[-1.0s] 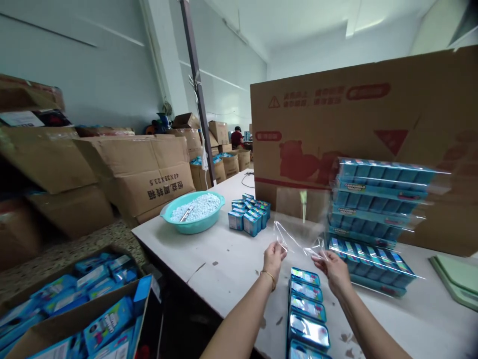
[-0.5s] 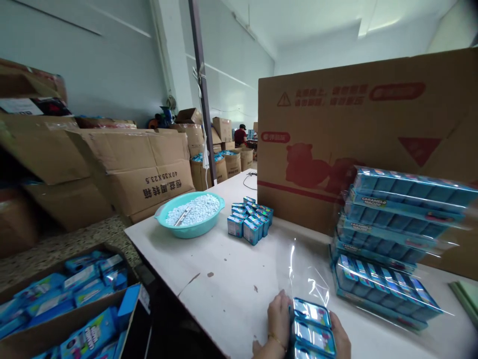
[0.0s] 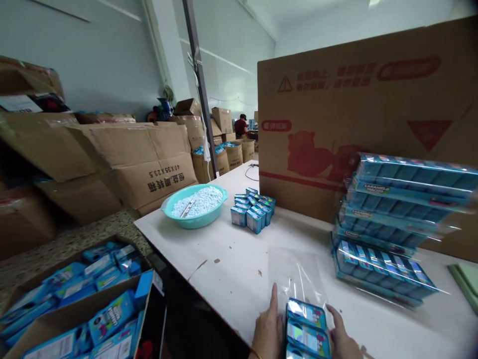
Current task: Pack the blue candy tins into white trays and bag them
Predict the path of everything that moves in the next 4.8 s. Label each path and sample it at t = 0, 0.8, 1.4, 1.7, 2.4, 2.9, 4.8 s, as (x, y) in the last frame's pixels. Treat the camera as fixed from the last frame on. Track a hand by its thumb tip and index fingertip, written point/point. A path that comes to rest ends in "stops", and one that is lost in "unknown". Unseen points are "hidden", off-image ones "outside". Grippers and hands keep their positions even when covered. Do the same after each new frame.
clear plastic bag: (301, 297) (305, 332) (304, 347) (304, 350) (306, 349) (306, 349) outside
tray of blue candy tins: (307, 337) (307, 337) (307, 337) (307, 337) (307, 337) (307, 337) outside
left hand: (277, 313)/(272, 287) (283, 303)/(285, 297) (284, 292)/(284, 294) (285, 287)/(286, 290) (288, 273)/(286, 278) (283, 269)/(283, 267) (284, 316)/(277, 301)

